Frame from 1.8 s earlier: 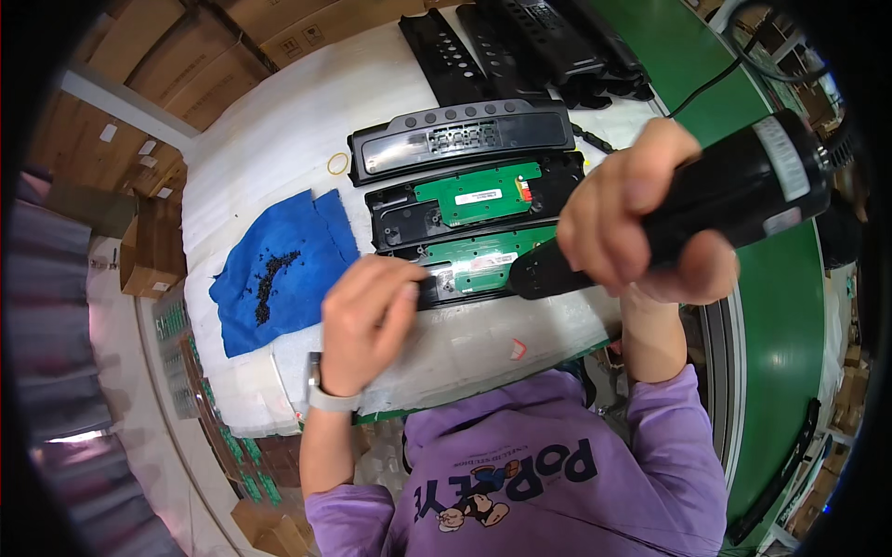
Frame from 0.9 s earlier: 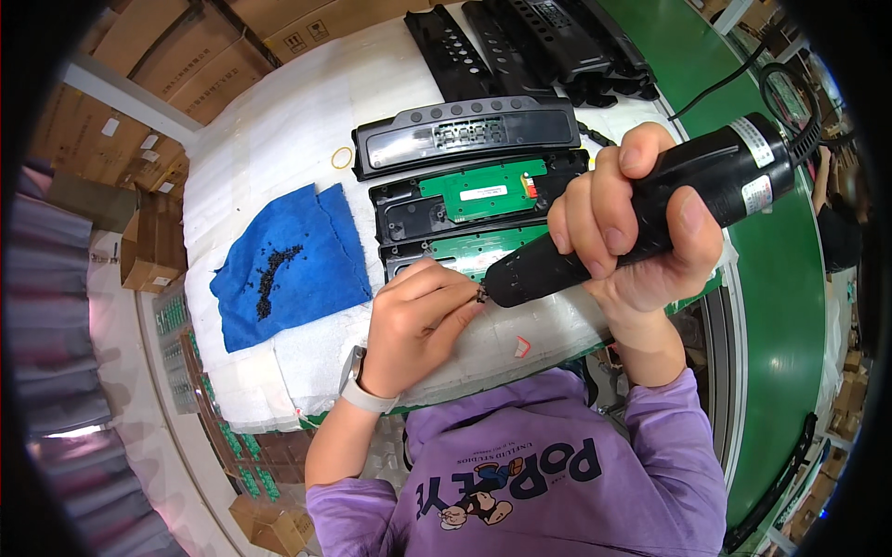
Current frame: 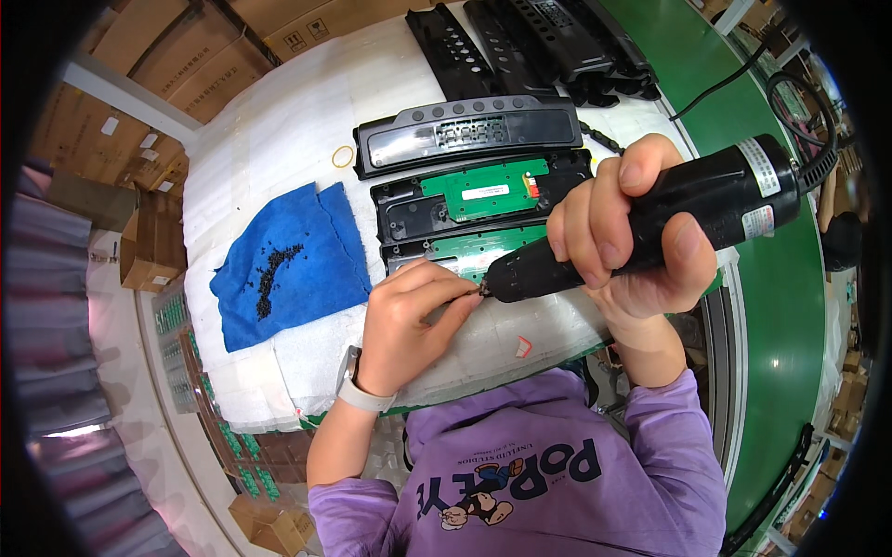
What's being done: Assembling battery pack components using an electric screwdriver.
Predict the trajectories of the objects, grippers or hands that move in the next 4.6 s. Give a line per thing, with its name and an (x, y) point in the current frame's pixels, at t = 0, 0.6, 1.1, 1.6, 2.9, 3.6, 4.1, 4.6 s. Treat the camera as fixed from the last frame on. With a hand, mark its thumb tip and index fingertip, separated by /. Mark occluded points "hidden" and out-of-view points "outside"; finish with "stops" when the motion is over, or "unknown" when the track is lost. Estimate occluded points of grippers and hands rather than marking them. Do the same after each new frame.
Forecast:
black electric screwdriver: (652, 219) (715, 142) (707, 134) (689, 126) (714, 173) hidden hidden hidden
black housing with circuit board: (471, 256) (508, 258) (508, 257) (506, 258) (495, 196) (384, 237) stops
black housing with gray buttons: (468, 135) (468, 135) (468, 135) (468, 135) (468, 135) (411, 143) (420, 147) (402, 207)
left hand: (469, 301)/(467, 288) (472, 311)/(459, 250) (469, 307)/(463, 253) (472, 306)/(463, 255) (452, 199)/(426, 197) outside (499, 344)/(522, 309) (486, 357)/(511, 283)
right hand: (691, 227)/(638, 166) (690, 141)/(647, 112) (661, 131)/(632, 109) (605, 156)/(606, 160) (668, 153)/(684, 125) (480, 109)/(467, 69) (474, 159)/(423, 121) (498, 225)/(451, 178)

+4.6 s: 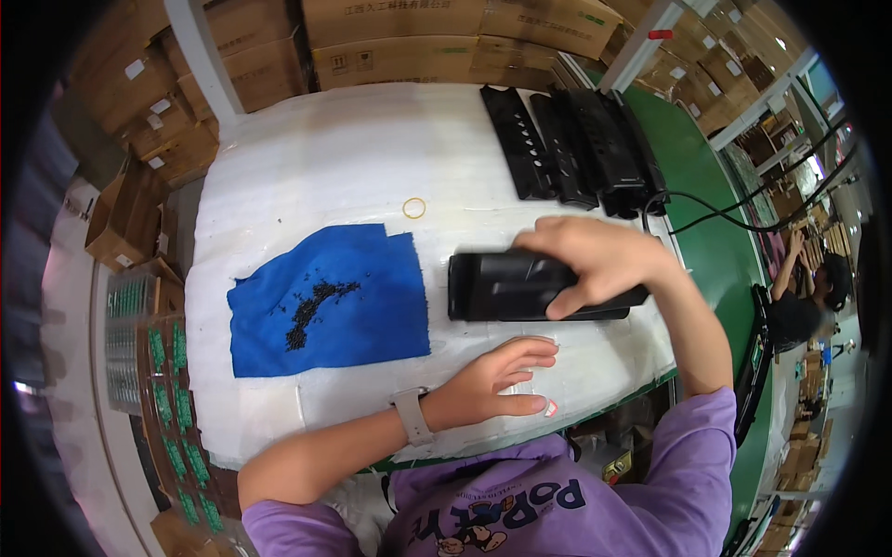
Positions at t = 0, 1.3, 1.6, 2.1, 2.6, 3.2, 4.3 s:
black housing with gray buttons: (544, 283) (742, 314) (758, 328) stops
black housing shell with button holes: hidden hidden hidden (631, 149) (670, 101) (556, 339) (536, 340)
dark rubber button strip: (623, 251) (623, 251) (623, 251) (623, 251) (623, 251) (608, 232) (549, 315)
left hand: (540, 412)/(557, 354) (523, 390)/(536, 381) (522, 390)/(534, 383) (521, 393)/(534, 388) (517, 399)/(528, 389) (501, 370)/(512, 305) (504, 372)/(527, 321)
right hand: (562, 306)/(529, 259) (722, 299)/(751, 271) (714, 271)/(717, 266) (631, 155)/(650, 145) (683, 128)/(694, 108) (602, 248)/(612, 239) (576, 330)/(578, 320)

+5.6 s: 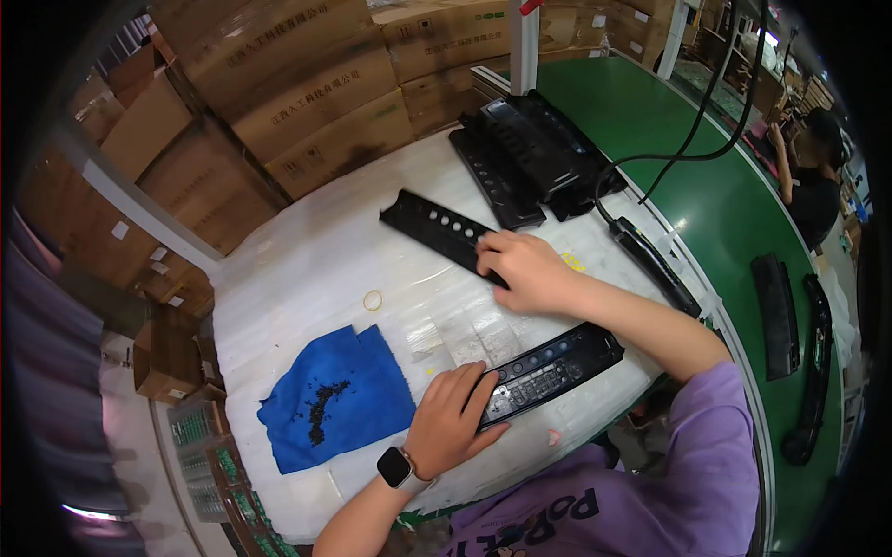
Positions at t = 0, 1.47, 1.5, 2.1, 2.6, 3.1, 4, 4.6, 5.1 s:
black housing shell with button holes: (541, 376) (553, 381) (553, 382) (549, 404) stops
black housing shell with button holes: (453, 237) (545, 328) (545, 328) (545, 328) (545, 328) (545, 328) (517, 352) (532, 376) (532, 376)
black housing shell with button holes: (537, 143) (496, 261) (496, 261) (506, 290) (503, 299) (501, 298) (501, 298) (501, 298) (504, 325)
dark rubber button strip: hidden hidden hidden hidden hidden (461, 234) (503, 334) (499, 340) (524, 360)
left hand: (503, 424)/(495, 375) (479, 402)/(476, 376) (478, 402)/(476, 376) (479, 358)/(475, 329) (473, 347)/(464, 313) (471, 288)/(440, 245) (477, 366)/(478, 346) (479, 369)/(475, 341) (486, 378)/(486, 357)
right hand: (502, 285)/(491, 271) (548, 274)/(544, 260) (548, 276)/(544, 263) (553, 176)/(546, 171) (542, 173)/(543, 159) (525, 218)/(522, 218) (551, 313)/(548, 310) (540, 319)/(532, 311) (528, 220)/(530, 210)

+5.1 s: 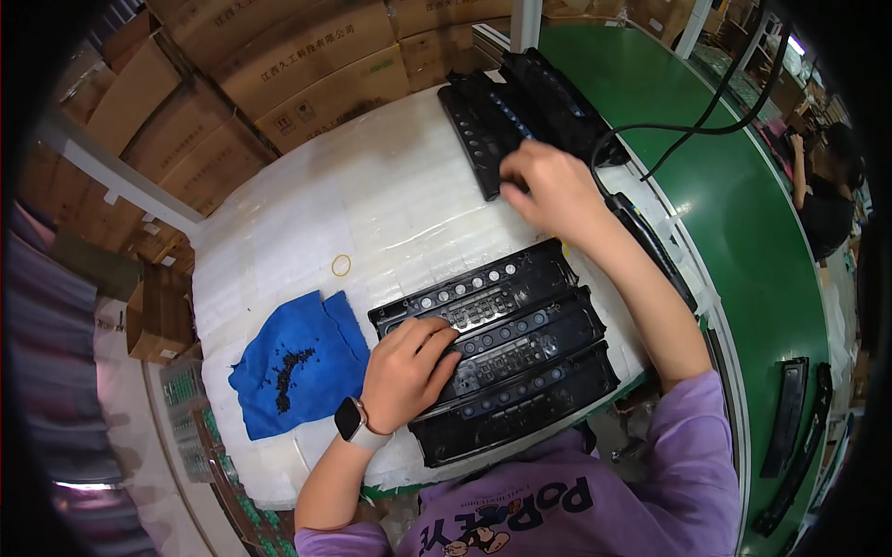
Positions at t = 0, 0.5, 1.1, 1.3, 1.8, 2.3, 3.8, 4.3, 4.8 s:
black housing shell with button holes: (474, 302) (473, 303) (481, 305) (481, 305) (481, 305) (481, 305) (474, 312) (454, 313) (454, 313)
black housing shell with buttons: (513, 118) (473, 122) (439, 250) stops
dark rubber button strip: hidden hidden hidden hidden hidden (562, 81) (463, 290) (455, 295) (455, 295)
left hand: (454, 356)/(454, 334) (453, 352)/(455, 334) (400, 317)/(385, 284) (410, 316)/(388, 276) (415, 315)/(399, 291) (411, 314)/(398, 288) (439, 322)/(436, 302) (238, 506)/(229, 509) (361, 521)/(349, 523)
right hand: (512, 187)/(517, 176) (518, 158)/(521, 155) (514, 247)/(516, 242) (513, 243)/(511, 238) (576, 101)/(579, 100) (572, 78)/(577, 76) (506, 283)/(501, 272) (513, 249)/(505, 241) (438, 403)/(428, 394)

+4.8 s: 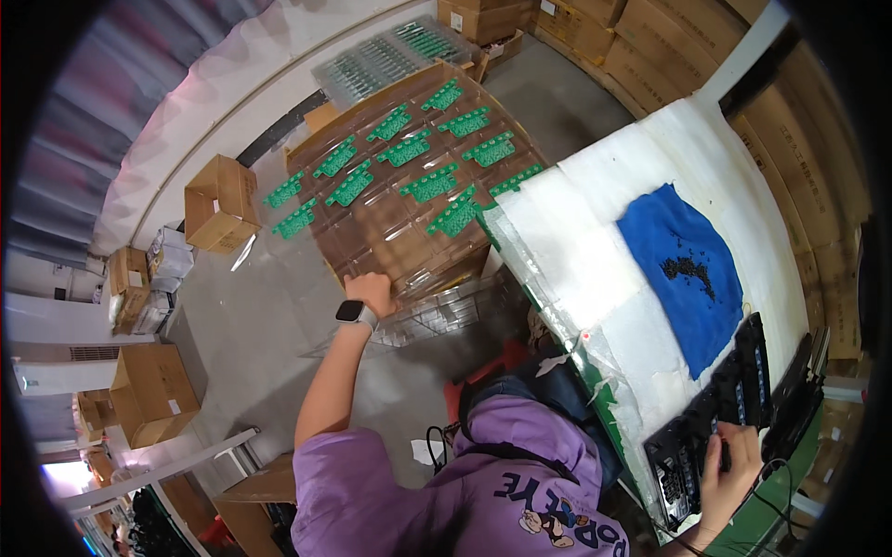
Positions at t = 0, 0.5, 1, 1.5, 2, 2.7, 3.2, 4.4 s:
green circuit board: (457, 213) (468, 209) (439, 183) (417, 135) (412, 150) (374, 123) (418, 77) (741, 335)
left hand: (396, 306)/(382, 288) (469, 229)/(456, 205) (434, 203)/(424, 178) (421, 159)/(403, 136) (411, 168)/(398, 145) (375, 136)/(365, 120) (422, 82)/(415, 89) (728, 368)/(740, 340)
right hand: (721, 442)/(725, 431) (607, 404)/(612, 395) (593, 374)/(596, 369) (594, 372)/(599, 370) (590, 372)/(595, 371) (570, 364)/(582, 358) (586, 364)/(595, 348) (748, 403)/(754, 396)

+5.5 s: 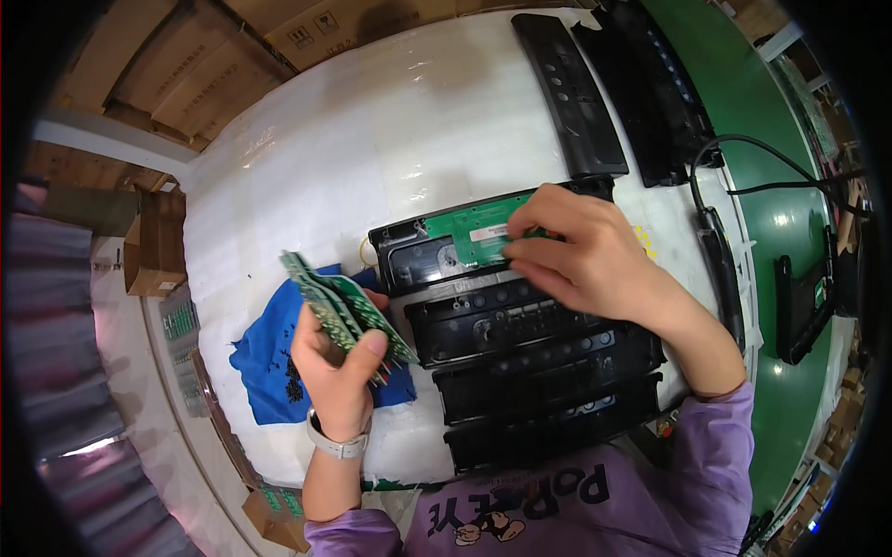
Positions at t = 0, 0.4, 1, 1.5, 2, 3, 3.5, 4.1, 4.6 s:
green circuit board: (369, 313) (413, 346) (538, 296) (534, 301) (529, 299) (536, 309) stops
green circuit board: hidden hidden hidden (393, 345) (397, 339) (427, 382) (591, 389) (557, 361) (552, 361)
green circuit board: (332, 309) (371, 350) (394, 354) (385, 347) (389, 343) (417, 387) (413, 381) (424, 372) (428, 373)
left hand: (381, 333)/(355, 294) (415, 375)/(408, 318) (431, 364)/(426, 322) (417, 363)/(420, 319) (424, 366)/(428, 320) (456, 415)/(449, 331) (437, 386)/(443, 334) (442, 380)/(455, 336) (451, 377)/(460, 336)
right hand: (528, 269)/(518, 254) (462, 352)/(460, 348) (556, 342)/(573, 333) (570, 337)/(566, 327) (559, 333)/(552, 311) (472, 433)/(439, 397) (617, 400)/(622, 389) (598, 380)/(596, 373) (594, 387)/(596, 370)

